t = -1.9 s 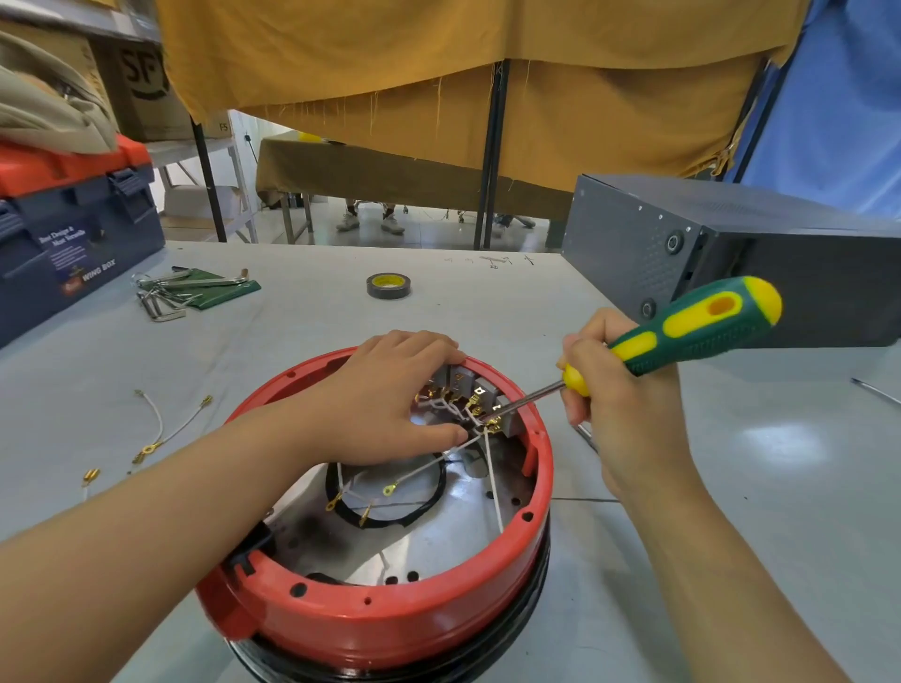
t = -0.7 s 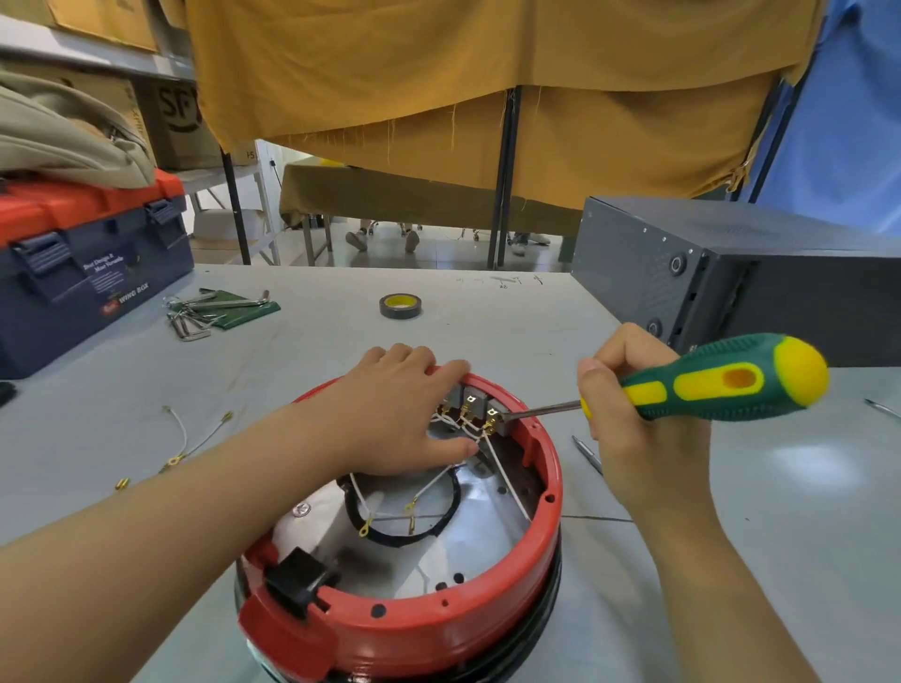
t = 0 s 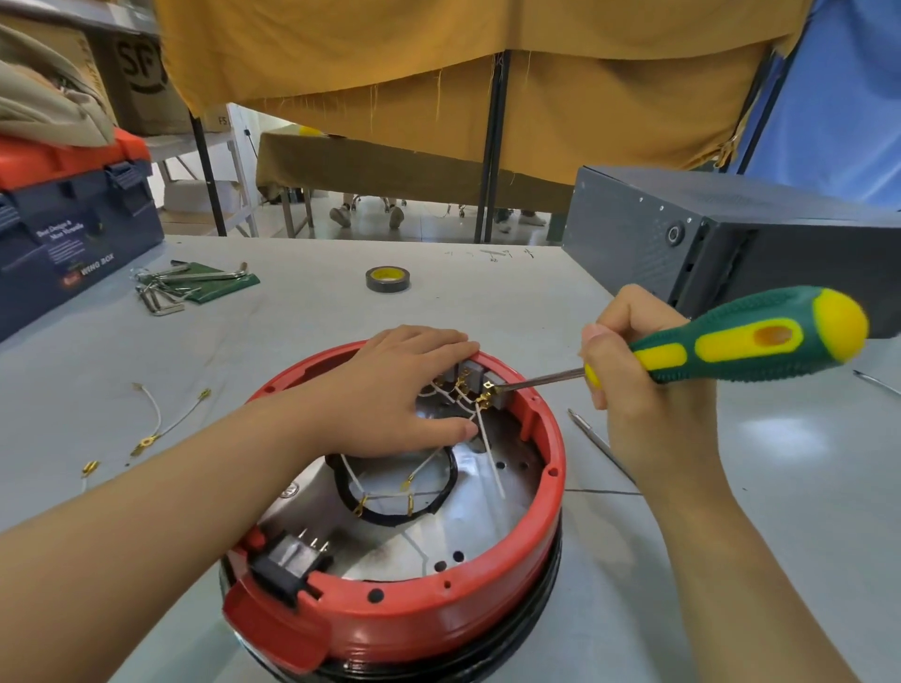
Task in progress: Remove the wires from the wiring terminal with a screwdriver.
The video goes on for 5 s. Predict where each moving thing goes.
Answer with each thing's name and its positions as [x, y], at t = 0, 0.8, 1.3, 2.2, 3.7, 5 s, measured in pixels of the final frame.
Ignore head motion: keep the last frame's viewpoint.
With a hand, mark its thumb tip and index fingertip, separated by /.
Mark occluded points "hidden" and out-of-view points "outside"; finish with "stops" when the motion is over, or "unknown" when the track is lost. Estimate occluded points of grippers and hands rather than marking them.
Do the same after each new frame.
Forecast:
green and yellow screwdriver: [670, 356] [622, 344] [673, 344] [670, 344] [637, 352] [626, 374]
single white wire with brass connectors: [484, 434] [416, 472] [404, 470] [413, 467] [202, 590] [202, 590]
left hand: [478, 421]/[489, 333] [477, 420]/[488, 332] [435, 376]/[456, 376] [425, 398]/[421, 395] [158, 416]/[149, 417] [460, 420]/[467, 330]
right hand: [589, 330]/[609, 365] [563, 344]/[591, 372] [611, 317]/[629, 355] [615, 319]/[617, 347] [590, 316]/[579, 354] [565, 344]/[572, 380]

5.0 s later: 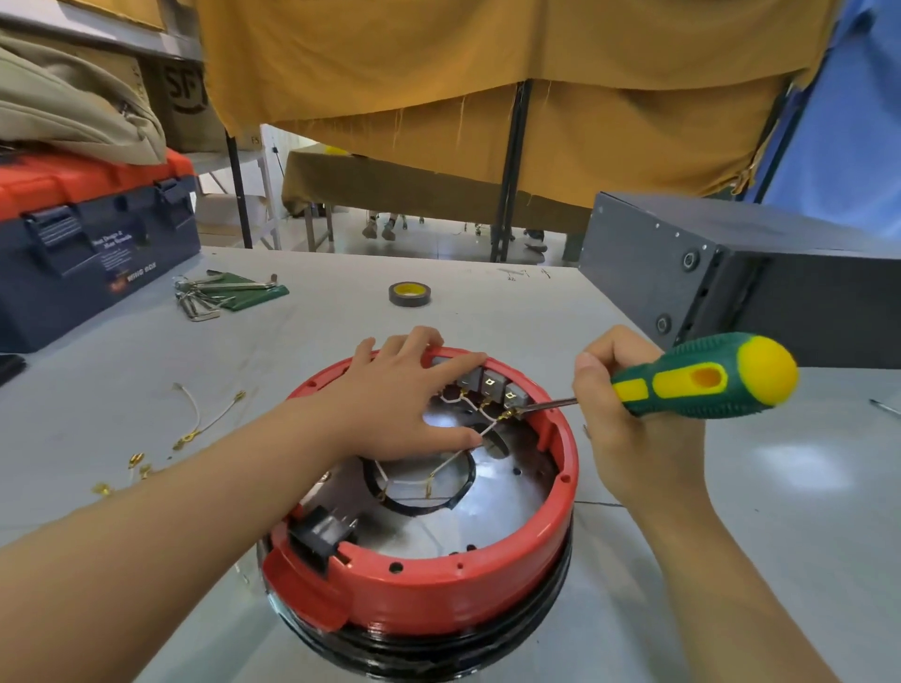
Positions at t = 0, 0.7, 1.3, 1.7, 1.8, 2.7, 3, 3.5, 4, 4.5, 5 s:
green and yellow screwdriver: [642, 389] [671, 373] [674, 367] [668, 366] [663, 366] [667, 367] [670, 364] [649, 364] [685, 365] [660, 383] [602, 352]
left hand: [481, 429]/[489, 344] [481, 434]/[491, 344] [484, 436]/[490, 346] [481, 436]/[490, 347] [482, 435]/[490, 348] [480, 436]/[489, 347] [479, 435]/[488, 347] [479, 434]/[489, 348] [487, 432]/[490, 348] [489, 442]/[505, 355] [489, 437]/[507, 353]
right hand: [585, 359]/[591, 393] [599, 356]/[613, 388] [608, 357]/[620, 386] [610, 354]/[614, 384] [605, 356]/[612, 387] [606, 352]/[612, 381] [606, 355]/[616, 381] [596, 358]/[614, 389] [617, 353]/[623, 383] [594, 353]/[604, 387] [552, 334]/[571, 365]

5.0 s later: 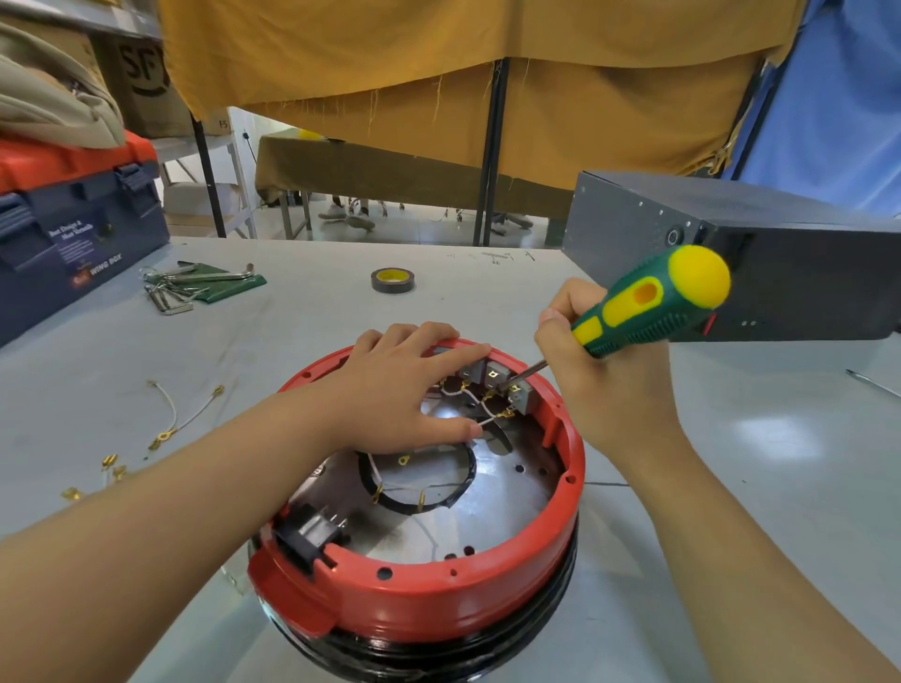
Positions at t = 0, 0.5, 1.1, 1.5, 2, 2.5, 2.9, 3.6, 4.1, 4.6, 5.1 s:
green and yellow screwdriver: [594, 330] [620, 301] [604, 351] [629, 312] [608, 355] [646, 317] [605, 348] [627, 318] [633, 336] [648, 346] [641, 348]
right hand: [542, 314]/[563, 344] [566, 304]/[585, 333] [529, 327]/[556, 359] [565, 308]/[583, 340] [533, 328]/[559, 362] [581, 315]/[590, 345] [542, 324]/[567, 358] [566, 310]/[580, 349] [562, 324]/[582, 356] [554, 340]/[576, 363] [554, 339]/[583, 363]

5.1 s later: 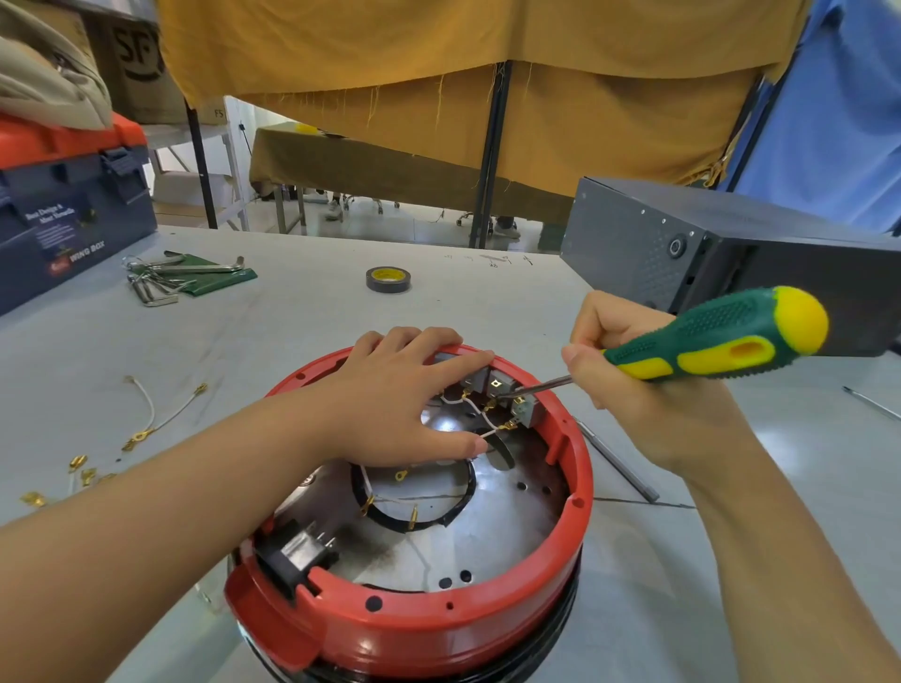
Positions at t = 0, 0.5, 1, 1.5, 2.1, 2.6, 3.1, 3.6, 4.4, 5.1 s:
green and yellow screwdriver: [653, 360] [663, 331] [661, 330] [627, 372] [611, 361] [629, 355] [659, 331] [666, 329] [645, 370] [656, 333]
right hand: [560, 348]/[591, 375] [591, 337]/[605, 359] [592, 337]/[617, 361] [549, 344]/[581, 375] [547, 342]/[573, 373] [561, 334]/[584, 368] [591, 331]/[610, 360] [596, 334]/[619, 363] [560, 344]/[589, 376] [593, 336]/[608, 367]

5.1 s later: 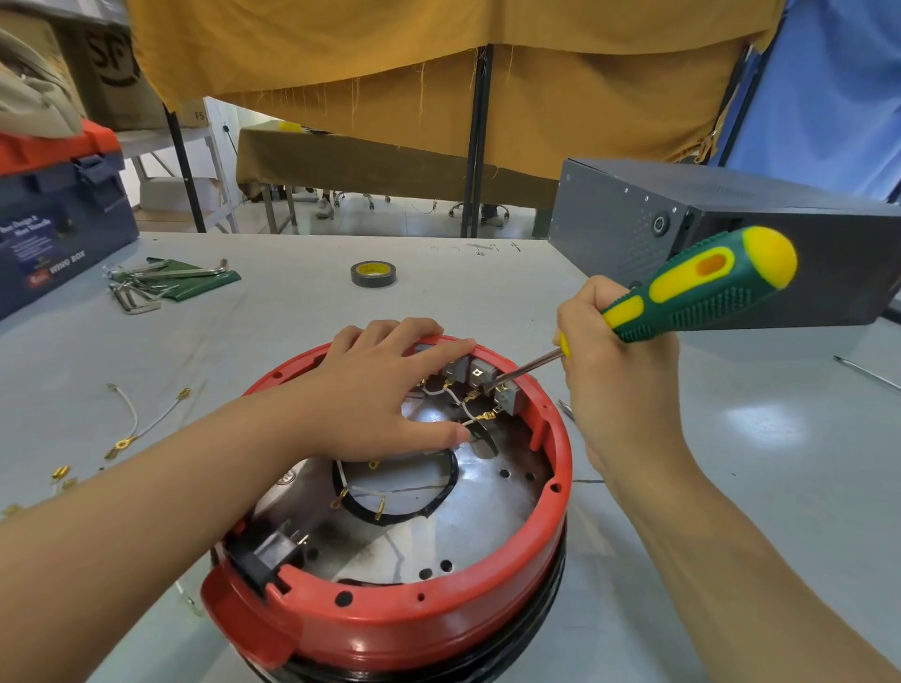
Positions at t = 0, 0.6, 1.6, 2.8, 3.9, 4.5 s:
green and yellow screwdriver: [628, 311] [623, 328] [589, 246] [640, 287] [590, 315] [622, 296]
left hand: [466, 427]/[482, 335] [464, 429]/[480, 334] [470, 428]/[482, 334] [462, 432]/[437, 322] [466, 426]/[476, 325] [467, 424]/[477, 327]
right hand: [565, 318]/[582, 349] [550, 319]/[569, 349] [534, 273]/[556, 292] [566, 283]/[582, 309] [524, 305]/[540, 330] [556, 297]/[576, 332]

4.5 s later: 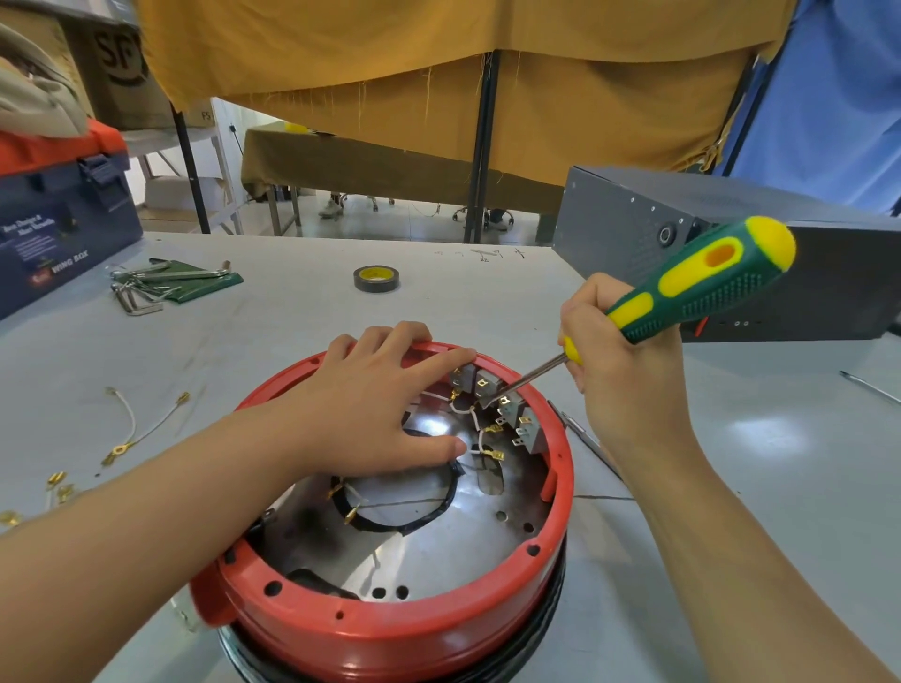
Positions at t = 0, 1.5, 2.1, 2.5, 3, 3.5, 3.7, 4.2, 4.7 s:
green and yellow screwdriver: [629, 311] [641, 309] [650, 308] [660, 314] [640, 313] [616, 337] [625, 340] [639, 328] [649, 349]
round red and black appliance base: [389, 510] [389, 510] [387, 509] [387, 508] [403, 517] stops
branched white wire with brass connectors: [474, 417] [474, 417] [466, 417] [465, 416] [487, 431] stops
left hand: [469, 437]/[480, 337] [468, 436]/[479, 340] [466, 426]/[478, 339] [453, 423]/[462, 333] [469, 427]/[494, 346] [477, 424]/[495, 350] stops
right hand: [562, 311]/[582, 346] [573, 319]/[595, 351] [576, 317]/[599, 351] [581, 307]/[593, 342] [574, 297]/[589, 342] [548, 320]/[573, 357] [548, 322]/[576, 359] [561, 319]/[584, 353] [554, 349]/[579, 373]

